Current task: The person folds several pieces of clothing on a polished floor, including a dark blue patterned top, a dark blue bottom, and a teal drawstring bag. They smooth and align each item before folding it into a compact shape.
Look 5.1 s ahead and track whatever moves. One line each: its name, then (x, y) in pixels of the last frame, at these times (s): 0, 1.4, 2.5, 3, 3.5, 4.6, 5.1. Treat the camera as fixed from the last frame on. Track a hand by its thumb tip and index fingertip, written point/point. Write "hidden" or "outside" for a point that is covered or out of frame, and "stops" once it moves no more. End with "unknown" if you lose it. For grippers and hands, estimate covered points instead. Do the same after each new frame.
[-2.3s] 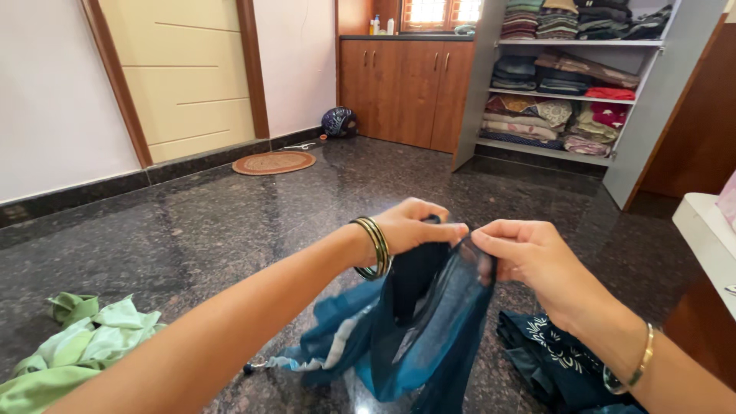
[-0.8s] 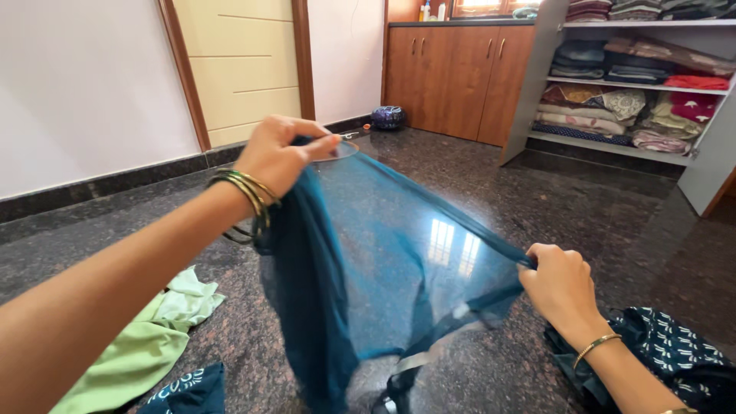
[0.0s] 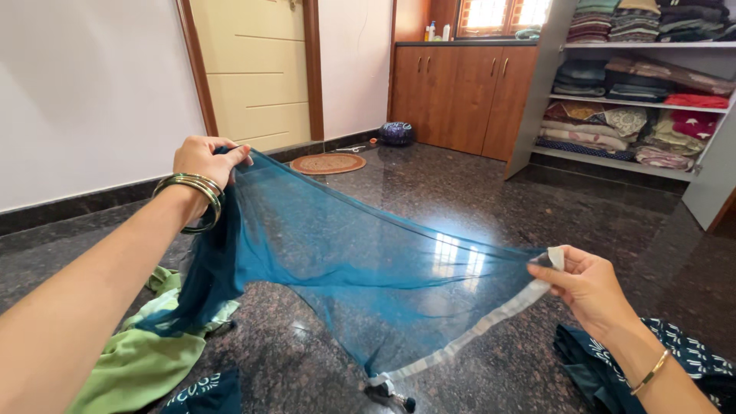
sheer teal scarf with white trim: (345, 259) (361, 294) (415, 301) (348, 354) (312, 367) (293, 394) (305, 399)
left hand: (248, 149)/(247, 162) (337, 162)/(333, 166) (434, 285)/(435, 287) (420, 242)/(443, 226) (387, 257)/(416, 244) (359, 337)/(369, 328) (393, 344)/(393, 330)
right hand: (536, 267)/(537, 262) (487, 296)/(490, 299) (576, 188)/(572, 186) (425, 262)/(427, 252) (388, 300)/(389, 289) (366, 337)/(363, 321) (397, 349)/(397, 335)

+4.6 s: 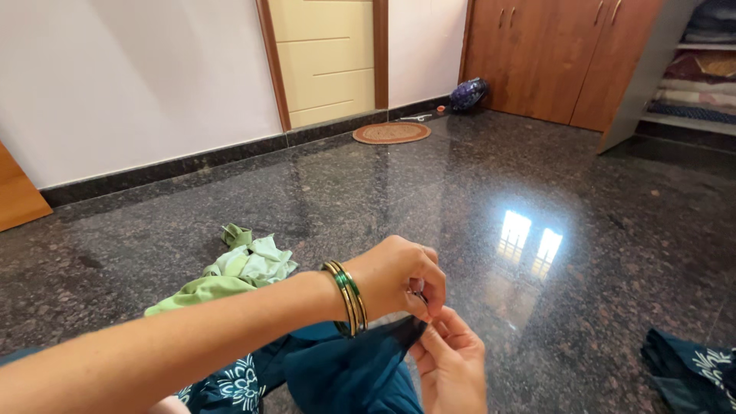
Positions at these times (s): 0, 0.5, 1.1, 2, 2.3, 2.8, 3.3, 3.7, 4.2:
sheer teal scarf with white trim: (351, 368) (362, 375) (356, 370) (429, 314) (403, 369) (413, 382) (401, 360) (403, 366) (407, 348)
left hand: (422, 321)/(433, 312) (460, 333)/(459, 319) (450, 292)/(449, 292) (367, 251)/(370, 250) (416, 308)/(417, 297) (415, 359)/(419, 351) (419, 284)/(417, 267) (435, 290)/(437, 275) (402, 239)/(399, 231)
right hand: (427, 321)/(425, 303) (462, 338)/(461, 323) (426, 341)/(427, 334) (470, 357)/(464, 330) (425, 381)/(429, 360) outside/(406, 376) (422, 398)/(429, 375) (404, 406)/(419, 381) (431, 412)/(439, 404)

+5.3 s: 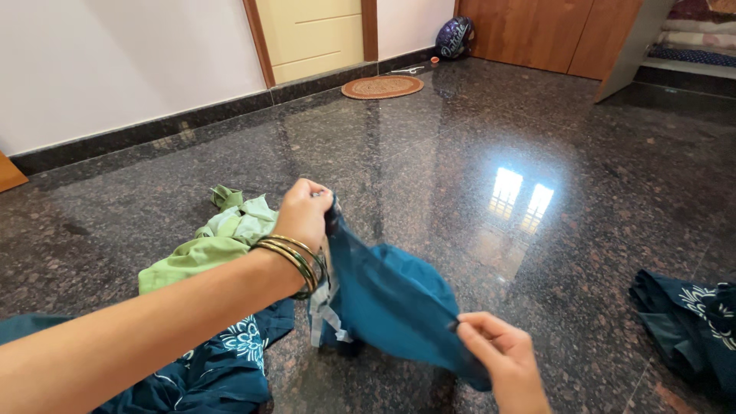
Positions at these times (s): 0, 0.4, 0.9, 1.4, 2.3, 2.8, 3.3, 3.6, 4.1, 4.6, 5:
sheer teal scarf with white trim: (397, 305) (392, 280) (406, 310) (407, 284) (416, 324) (416, 349) (425, 351) (424, 343) (420, 329) (401, 344) (396, 368)
left hand: (334, 189)/(333, 192) (450, 349)/(455, 321) (413, 246)/(408, 244) (357, 222)/(353, 224) (427, 283)/(423, 275) (454, 301)/(452, 293) (465, 281)/(459, 273) (450, 267)/(444, 261) (444, 248)/(436, 246) (461, 247)/(452, 245) (500, 274)/(488, 267)
right hand: (465, 330)/(457, 327) (443, 337)/(438, 323) (471, 306)/(475, 291) (543, 294)/(543, 285) (461, 327)/(467, 309) (441, 334)/(458, 316) (463, 325)/(473, 312) (484, 318)/(492, 303) (501, 311)/(509, 301) (429, 336)/(419, 327) (418, 329)/(429, 312)

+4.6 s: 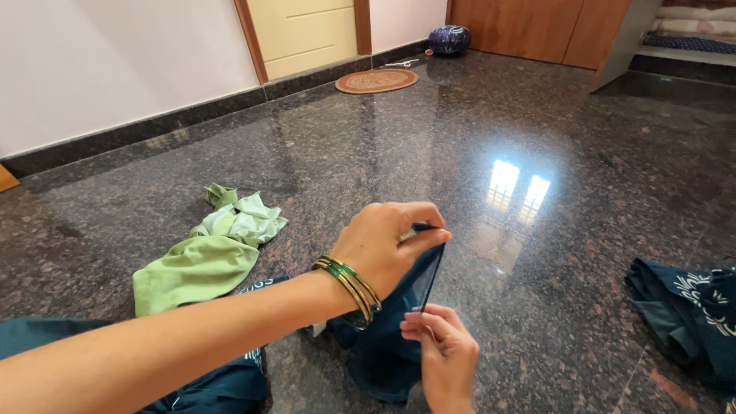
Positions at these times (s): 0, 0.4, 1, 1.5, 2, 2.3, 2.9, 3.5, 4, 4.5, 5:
sheer teal scarf with white trim: (391, 334) (386, 357) (419, 296) (398, 277) (397, 293) (404, 294) (410, 294) (413, 296) (408, 324) (413, 327) (399, 268)
left hand: (447, 234)/(438, 233) (486, 260)/(475, 254) (464, 216)/(457, 215) (365, 157)/(362, 168) (352, 162)/(350, 172) (351, 161)/(348, 171) (357, 165)/(355, 174) (349, 164)/(344, 172) (379, 221)/(379, 206) (435, 249)/(434, 254) (372, 176)/(369, 181)
right hand: (421, 325)/(411, 316) (409, 318)/(421, 301) (479, 298)/(484, 292) (505, 355)/(523, 341) (482, 366)/(493, 353) (498, 343)/(494, 343) (522, 351)/(523, 340) (523, 319)/(528, 316) (484, 319)/(474, 322) (472, 359)/(469, 354) (523, 310)/(520, 302)

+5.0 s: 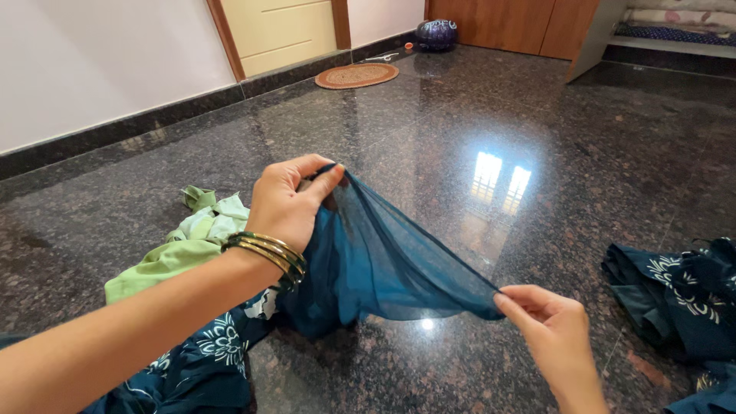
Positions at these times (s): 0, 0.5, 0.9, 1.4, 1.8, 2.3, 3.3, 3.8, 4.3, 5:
sheer teal scarf with white trim: (374, 265) (379, 258) (396, 176) (412, 59) (407, 166) (391, 268) (314, 291) (322, 322) (382, 305) (391, 336)
left hand: (339, 172)/(338, 178) (340, 167)/(344, 179) (314, 23)/(310, 30) outside (290, 92)/(296, 89) (364, 194)/(371, 194) (390, 326)/(395, 313) (258, 267)/(260, 250) (296, 286)/(299, 270) (389, 299)/(390, 281)
right hand: (499, 299)/(497, 292) (533, 288)/(539, 286) (634, 127)/(606, 132) outside outside (468, 283)/(477, 279) (419, 323)/(419, 294) (400, 348)/(390, 332) (497, 323)/(496, 310) (390, 405)/(400, 376)

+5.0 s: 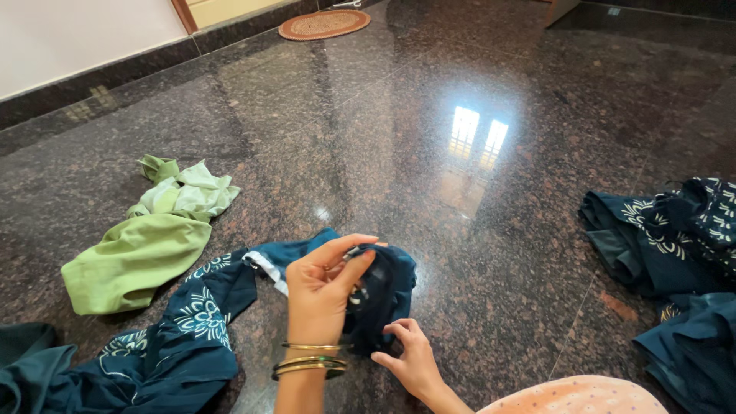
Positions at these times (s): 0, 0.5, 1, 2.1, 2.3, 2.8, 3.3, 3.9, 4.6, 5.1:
sheer teal scarf with white trim: (374, 293) (333, 274) (350, 273) (354, 276) (354, 281) (360, 268) (411, 9) (425, 16) (389, 95) (403, 110)
left hand: (370, 257)/(370, 239) (421, 257)/(421, 240) (261, 236)/(254, 220) (254, 243)/(248, 231) (260, 246)/(254, 235) (251, 230)/(245, 219) outside outside outside (260, 136)/(272, 125)
right hand: (375, 357)/(385, 330) (392, 327)/(400, 316) (463, 286)/(461, 278) (503, 274)/(503, 268) (494, 279)/(490, 271) (521, 249)/(517, 243) outside outside (589, 9)/outside (564, 151)/(578, 144)

